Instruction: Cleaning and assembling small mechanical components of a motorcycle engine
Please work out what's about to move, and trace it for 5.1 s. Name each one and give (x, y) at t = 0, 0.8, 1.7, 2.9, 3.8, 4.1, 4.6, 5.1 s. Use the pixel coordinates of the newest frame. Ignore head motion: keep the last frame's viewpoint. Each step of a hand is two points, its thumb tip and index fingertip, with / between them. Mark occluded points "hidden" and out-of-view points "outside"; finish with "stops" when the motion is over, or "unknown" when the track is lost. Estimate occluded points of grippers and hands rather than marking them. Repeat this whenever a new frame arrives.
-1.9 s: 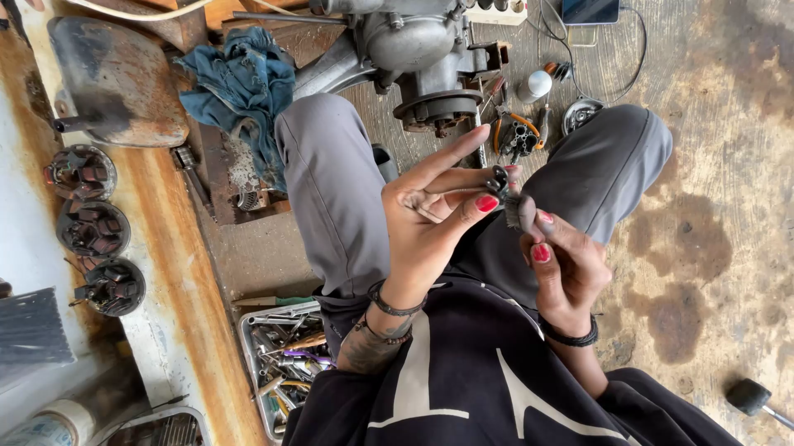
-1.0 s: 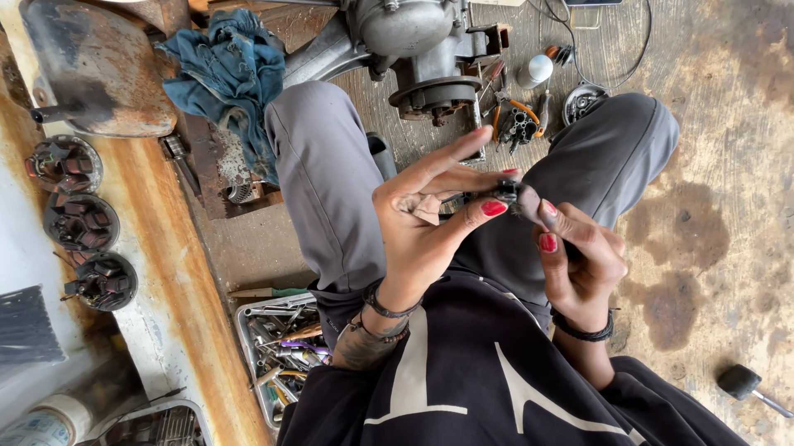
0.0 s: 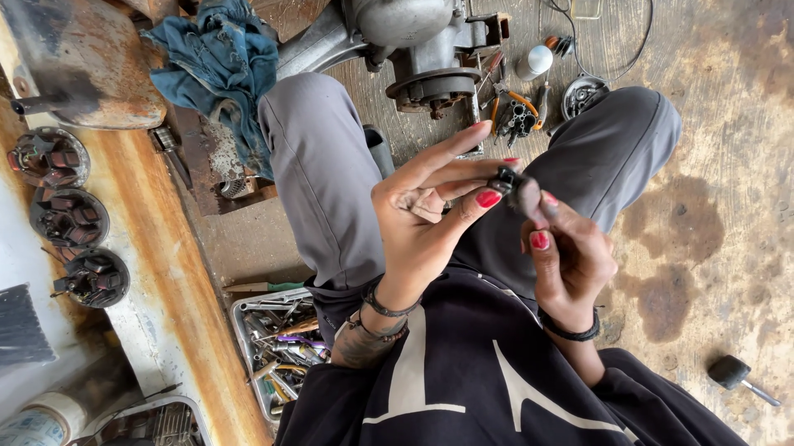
small dark metal clevis part: (504, 181) (500, 200) (513, 199) (505, 162) (479, 190) (478, 193) (485, 204) (415, 163)
wire brush with reddish handle: (528, 201) (533, 213) (549, 210) (556, 186) (520, 217) (523, 202) (526, 224) (522, 188)
left hand: (502, 202)/(480, 126) (495, 216)/(468, 147) (514, 219)/(500, 159) (489, 182)/(494, 148) (476, 209)/(473, 166) (479, 209)/(469, 170) (496, 226)/(478, 186) (430, 181)/(407, 140)
right hand: (534, 232)/(543, 204) (548, 241)/(546, 219) (556, 239)/(555, 230) (552, 217)/(569, 186) (530, 244)/(538, 216) (534, 232)/(538, 202) (530, 249)/(537, 221) (497, 226)/(507, 196)

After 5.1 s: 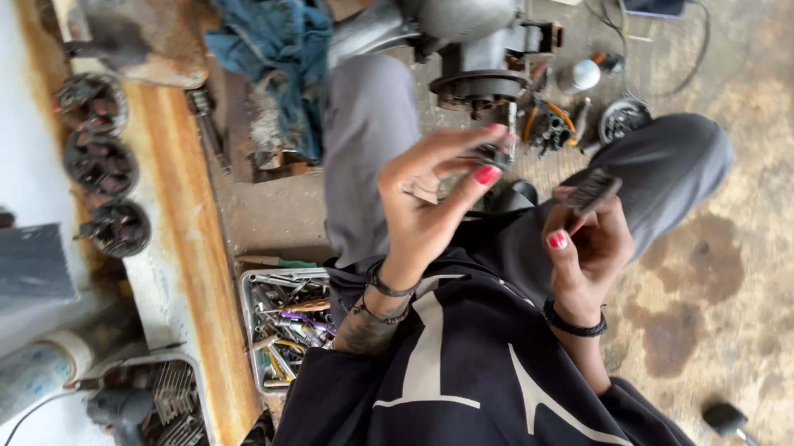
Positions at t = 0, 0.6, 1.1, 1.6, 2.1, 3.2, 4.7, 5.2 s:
small dark metal clevis part: (493, 155) (244, 156) (277, 147) (320, 135) (438, 232) hidden hidden hidden
wire brush with reddish handle: (587, 198) (306, 54) (328, 90) (392, 104) (553, 202) (443, 393) (630, 279) (564, 363)
blue rag: (275, 52) (272, 53) (267, 42) (277, 97) (383, 340) (369, 363) (448, 358) (425, 354)
left hand: (503, 176)/(491, 130) (253, 162)/(226, 141) (301, 133)/(288, 117) (300, 153)/(282, 125) (392, 247)/(393, 209) (380, 343)/(328, 304) (448, 332)/(466, 305) (455, 314)/(438, 311)
right hand: (554, 233)/(567, 205) (307, 98)/(313, 91) (314, 126)/(289, 102) (344, 150)/(363, 156) (450, 240)/(449, 233) (394, 348)/(382, 340) (514, 282)/(502, 261) (448, 356)/(456, 307)

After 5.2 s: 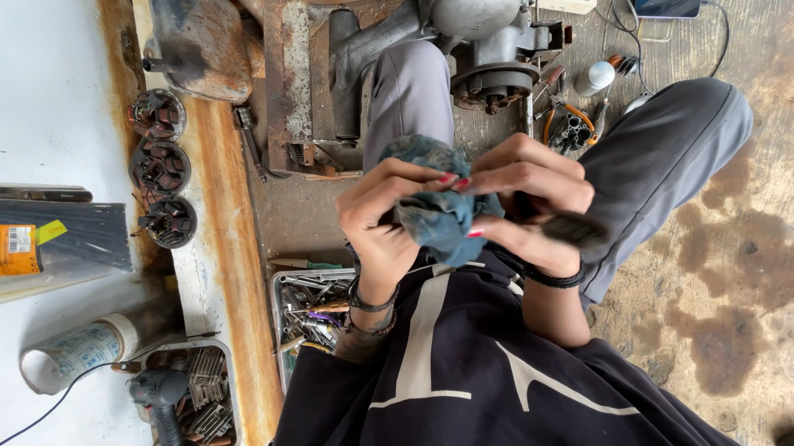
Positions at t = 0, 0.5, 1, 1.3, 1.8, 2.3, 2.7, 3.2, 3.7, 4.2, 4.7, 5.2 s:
small dark metal clevis part: hidden hidden (464, 185) (455, 175) (471, 183) (488, 192) (501, 198) (496, 204) (525, 189) (498, 199) (455, 184) (466, 186)
wire brush with reddish handle: (564, 225) (580, 219) (594, 206) (595, 195) (622, 220) (561, 203) (640, 198) (620, 201) (661, 143) (628, 139) (555, 221) (586, 217)
blue rag: (434, 204) (431, 224) (444, 215) (422, 203) (454, 204) (457, 191) (458, 203) (467, 201) (493, 196) (476, 202) (445, 192) (451, 193)
left hand: (462, 192)/(448, 195) (449, 197)/(432, 217) (453, 186)/(454, 195) (456, 179)/(443, 173) (472, 187)/(454, 189) (463, 164)/(437, 190) (461, 182)/(454, 200) (467, 205)/(462, 213) (504, 213)/(495, 195) (487, 193)/(482, 190) (460, 175)/(451, 171) (459, 194)/(447, 195)
right hand: (459, 233)/(464, 193) (460, 226)/(458, 195) (492, 190)/(476, 179) (475, 187)/(480, 176) (476, 198)/(490, 185) (487, 185)/(485, 173) (526, 192)/(513, 183) (512, 192)/(501, 190) (556, 165)/(550, 173) (511, 176)/(520, 162) (473, 197)/(471, 173) (470, 199)/(493, 176)

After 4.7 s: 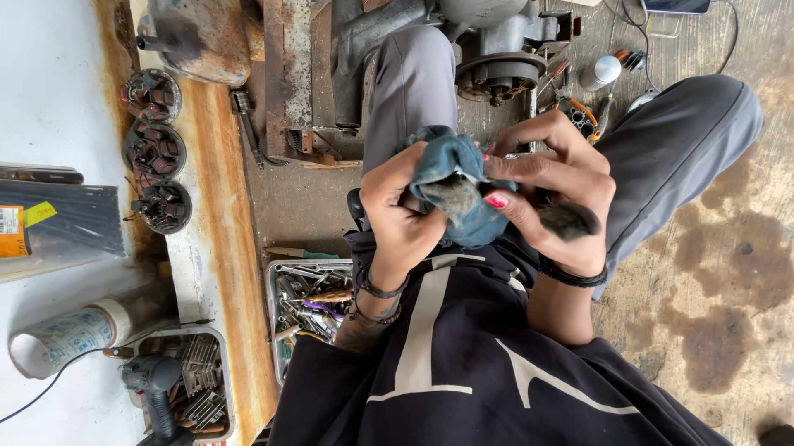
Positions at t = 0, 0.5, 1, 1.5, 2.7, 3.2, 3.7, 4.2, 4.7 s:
small dark metal clevis part: (464, 177) (474, 180) (498, 172) hidden (508, 227) (505, 210) (492, 184) (496, 169) (491, 187)
wire brush with reddish handle: (566, 219) (597, 216) (600, 229) (586, 181) (696, 273) (654, 286) (638, 207) (622, 127) (655, 195)
blue rag: (453, 186) (458, 186) (474, 184) (456, 189) (499, 188) (480, 176) (469, 162) (470, 161) (463, 152)
left hand: (470, 168)/(460, 164) (466, 188)/(454, 188) (438, 208)/(428, 82) (457, 177)/(451, 142) (499, 220)/(498, 188) (495, 215)/(483, 183) (492, 195)/(466, 192) (504, 183)/(477, 123) (498, 194)/(483, 164)
right hand: (482, 191)/(481, 166) (478, 193)/(502, 170) (515, 171)/(522, 173) (489, 219)/(510, 164) (547, 242)/(557, 222) (529, 217)/(548, 197) (504, 196)/(522, 181) (528, 168)/(527, 174) (516, 187)/(523, 180)

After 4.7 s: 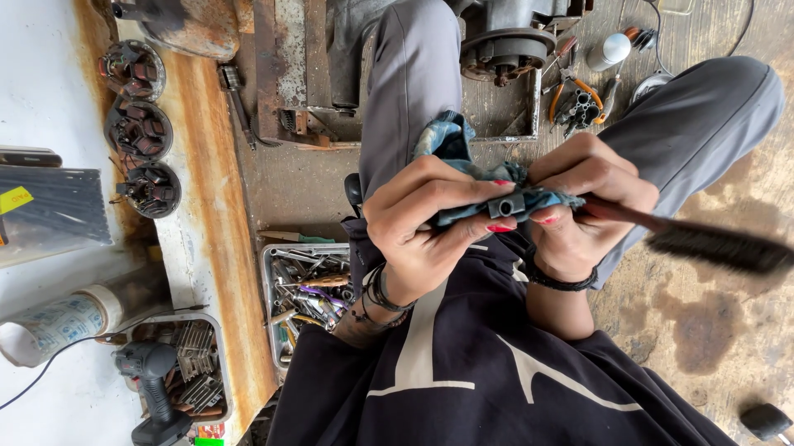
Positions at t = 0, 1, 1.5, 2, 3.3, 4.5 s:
wire brush with reddish handle: (695, 235) (712, 144) (595, 47) hidden outside outside
blue rag: (478, 173) (202, 66) (263, 107) (253, 91) (206, 136) (206, 136)
left hand: (513, 213)/(499, 183) (28, 47)/outside (231, 79)/(233, 82) (271, 88)/(275, 86) outside outside
right hand: (534, 208)/(541, 195) (613, 143)/(610, 129) (603, 81)/(608, 61) outside outside (629, 161)/(630, 163)

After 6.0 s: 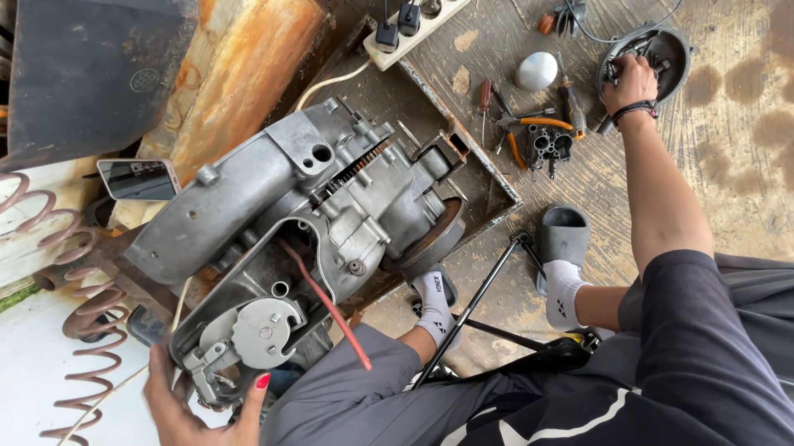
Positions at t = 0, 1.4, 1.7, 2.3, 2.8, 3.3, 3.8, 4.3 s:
silver metal assembly with round disc: (248, 342) (279, 366) (235, 429) (233, 377) outside outside outside outside
small coil spring: hidden (584, 255) (479, 417) outside outside outside outside outside
left hand: (263, 382)/(156, 350) (256, 412)/(207, 388) outside (236, 416)/(183, 415) outside outside outside outside
right hand: (611, 85)/(617, 64) (601, 249)/(630, 234) (480, 420)/(500, 404) outside outside outside outside outside

